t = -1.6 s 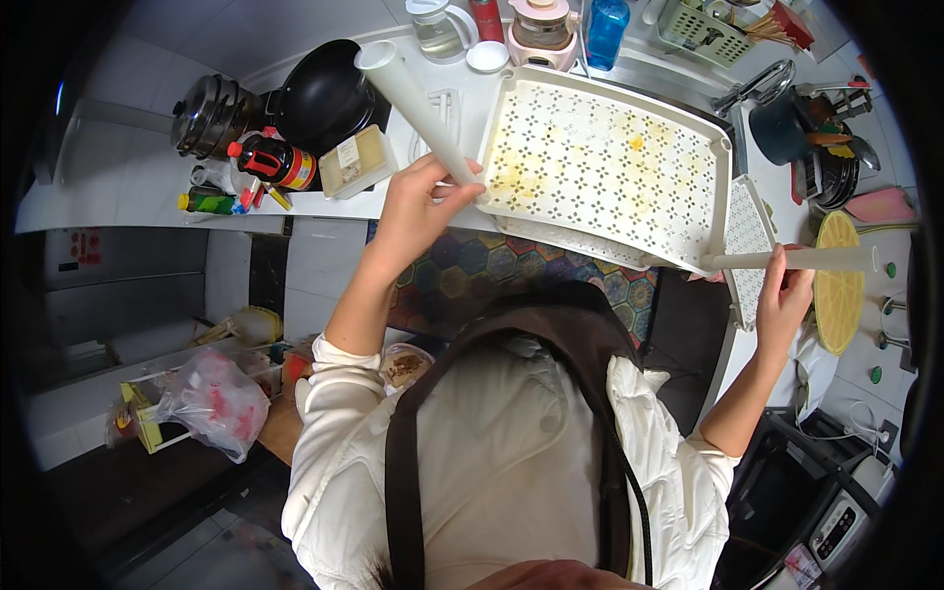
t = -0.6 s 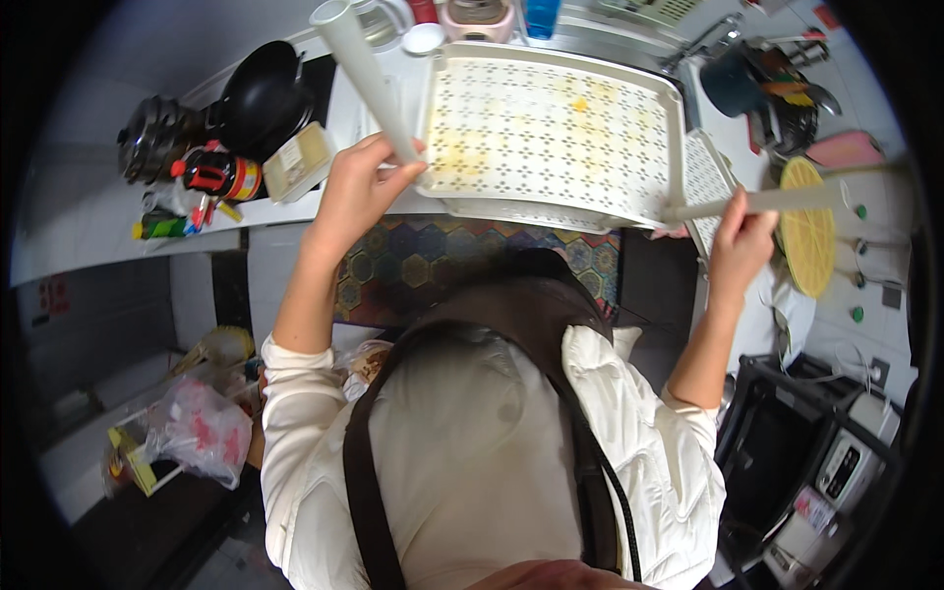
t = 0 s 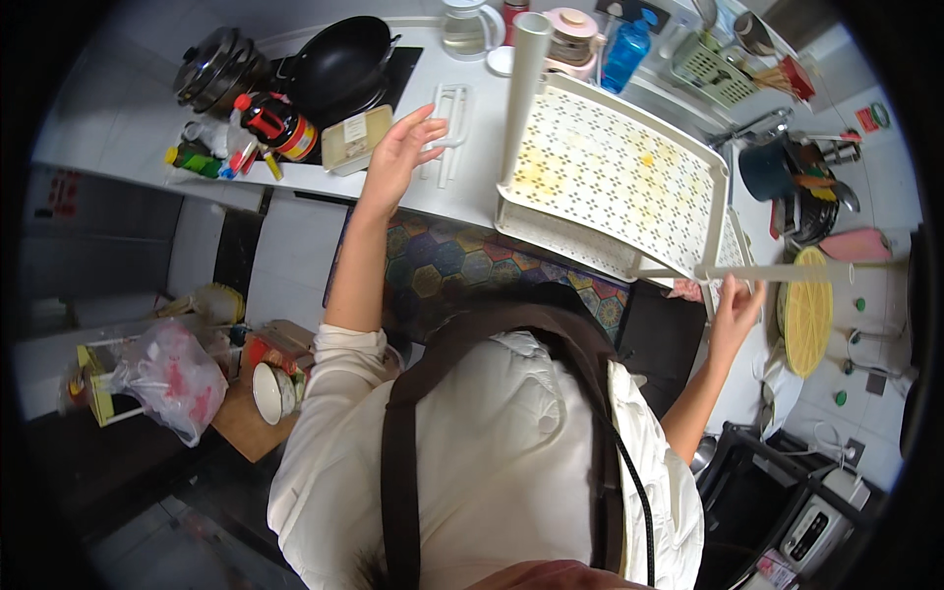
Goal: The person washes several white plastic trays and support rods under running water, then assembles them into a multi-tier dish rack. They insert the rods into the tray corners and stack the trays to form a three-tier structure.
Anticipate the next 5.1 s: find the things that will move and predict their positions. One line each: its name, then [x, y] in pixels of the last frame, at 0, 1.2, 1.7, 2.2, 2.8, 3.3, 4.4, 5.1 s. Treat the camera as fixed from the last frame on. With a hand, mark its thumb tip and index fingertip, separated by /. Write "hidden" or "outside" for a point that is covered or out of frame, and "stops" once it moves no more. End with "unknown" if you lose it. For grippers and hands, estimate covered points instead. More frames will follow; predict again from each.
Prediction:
white plastic support rod: [447, 136] [447, 136] [470, 128] outside [783, 66] outside [546, 6] [542, 3]
white plastic support rod: [459, 136] [459, 136] [484, 129] outside [847, 121] [787, 160] [788, 162] [775, 137]
left hand: [430, 139]/[435, 123] [484, 170]/[465, 163] [474, 134]/[481, 143] outside [785, 56]/[767, 46] [515, 16]/[511, 3] [533, 65]/[536, 52] [538, 73]/[530, 59]
right hand: [730, 278]/[750, 268] [716, 311]/[713, 302] [706, 317]/[702, 310] unknown

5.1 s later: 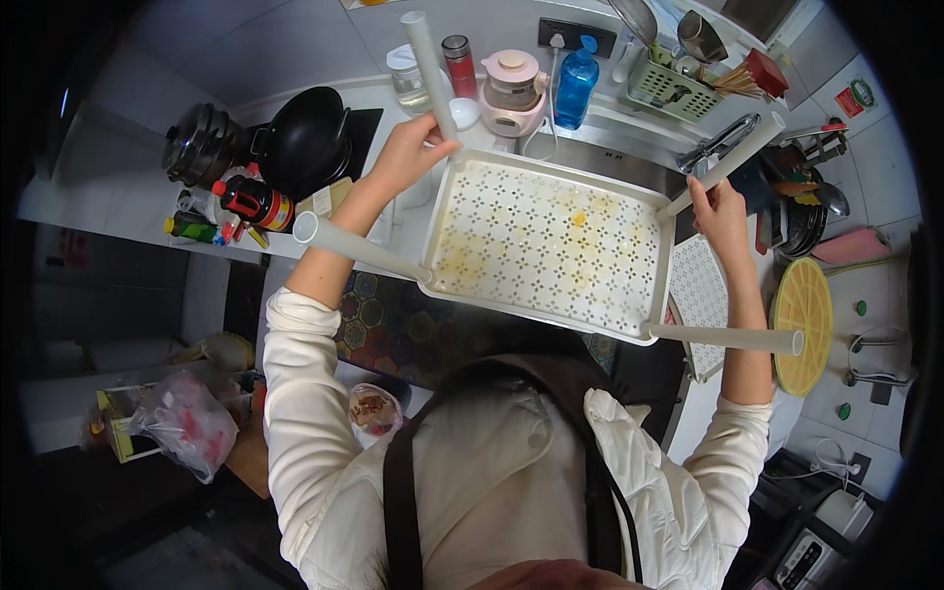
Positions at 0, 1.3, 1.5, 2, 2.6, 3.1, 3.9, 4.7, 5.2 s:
white plastic support rod: [364, 252] [364, 252] [364, 252] [364, 252] [364, 252] [390, 252] [406, 249] [386, 268] [384, 292]
white plastic support rod: [432, 81] [428, 105] [428, 105] [428, 105] [428, 105] hidden hidden hidden hidden
white perforated tray with hooks: [699, 299] [695, 297] [708, 297] [820, 219] [681, 14] [544, 120] [556, 137] [559, 138] [539, 203]
left hand: [457, 145]/[450, 131] [343, 189]/[339, 172] [290, 228]/[288, 215] [294, 235]/[298, 220] [337, 261]/[331, 224] [431, 258]/[432, 210] [432, 257]/[436, 254] [416, 278]/[392, 205] [374, 283]/[369, 231]
right hand: [689, 182]/[699, 193] [670, 329]/[678, 327] [705, 319]/[708, 320] [851, 281]/[832, 273] [831, 172]/[843, 199] [663, 245]/[702, 261] [695, 276]/[731, 284] [695, 270]/[730, 280] [871, 333]/[876, 252]

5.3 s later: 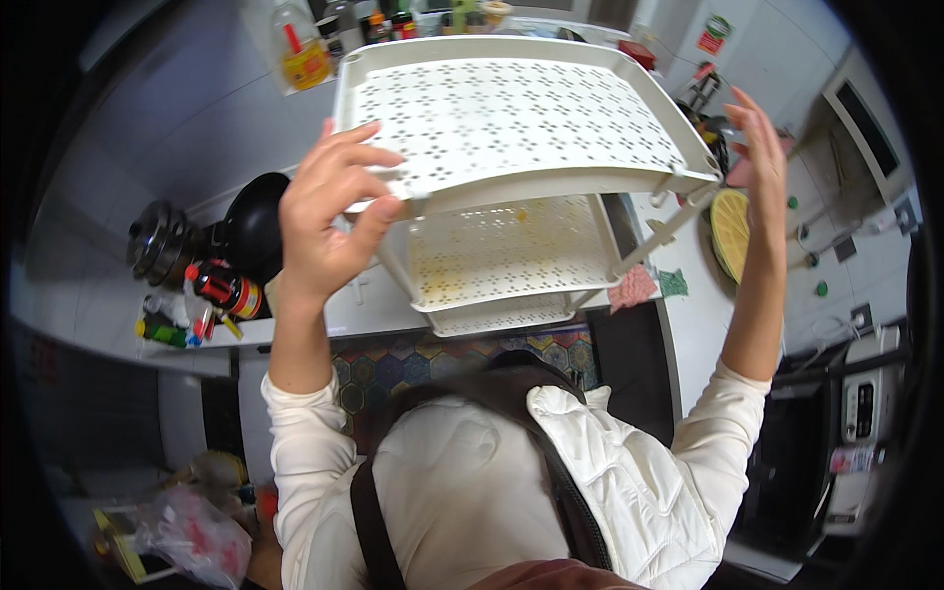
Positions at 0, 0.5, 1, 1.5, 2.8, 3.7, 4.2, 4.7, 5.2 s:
white perforated tray with hooks: [516, 121] [588, 117] [573, 140] [526, 146] [531, 132] [528, 135] [503, 154] [511, 124] [511, 124]
left hand: [407, 197]/[380, 199] [389, 206]/[361, 203] [392, 196]/[367, 189] [259, 164]/[336, 116] [411, 96]/[380, 55] [341, 62]/[357, 81] [345, 70]/[351, 79] [296, 169]/[307, 179] [391, 265]/[387, 257]
right hand: [746, 114]/[728, 94] [728, 135]/[704, 120] [720, 136]/[701, 108] [724, 130]/[693, 96] [659, 60]/[640, 65] [641, 73]/[618, 72] [646, 81]/[625, 78] [705, 124]/[690, 117] [753, 269]/[746, 264]

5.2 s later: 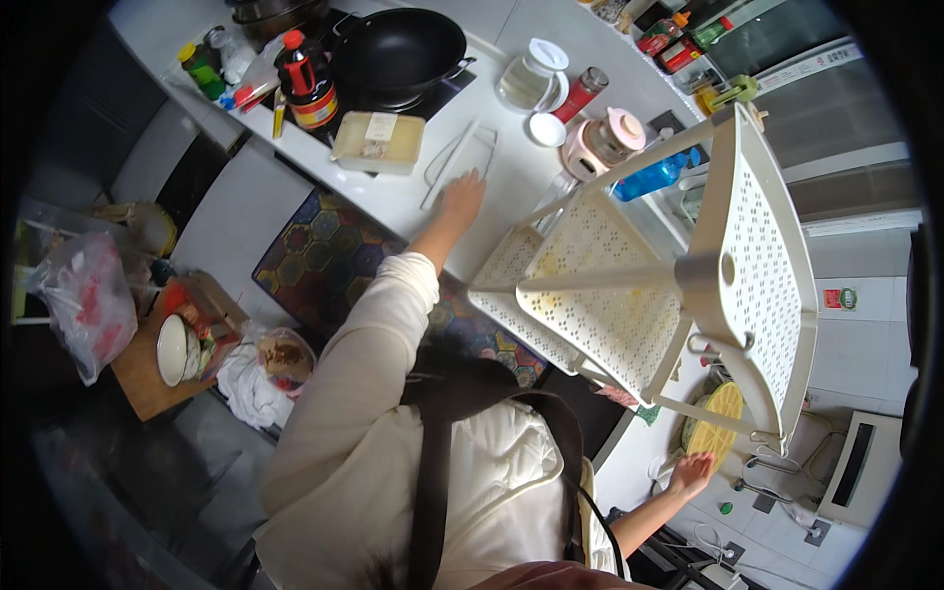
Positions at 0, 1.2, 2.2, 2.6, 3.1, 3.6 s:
white perforated tray with hooks: [764, 273] [764, 273] [775, 315] [776, 319] [775, 311] [798, 368]
white U-shaped plastic handle: [488, 153] hidden [830, 369] [829, 373] [821, 373] [828, 362]
left hand: [475, 196]/[476, 185] [883, 326]/[888, 292] [741, 405]/[759, 349] [748, 393]/[751, 356] [749, 387]/[744, 360] [832, 372]/[833, 294]
right hand: [714, 462]/[713, 455] [889, 418]/[895, 375] [846, 346]/[839, 334] [843, 347]/[846, 321] [834, 345]/[838, 326] [861, 357]/[847, 338]

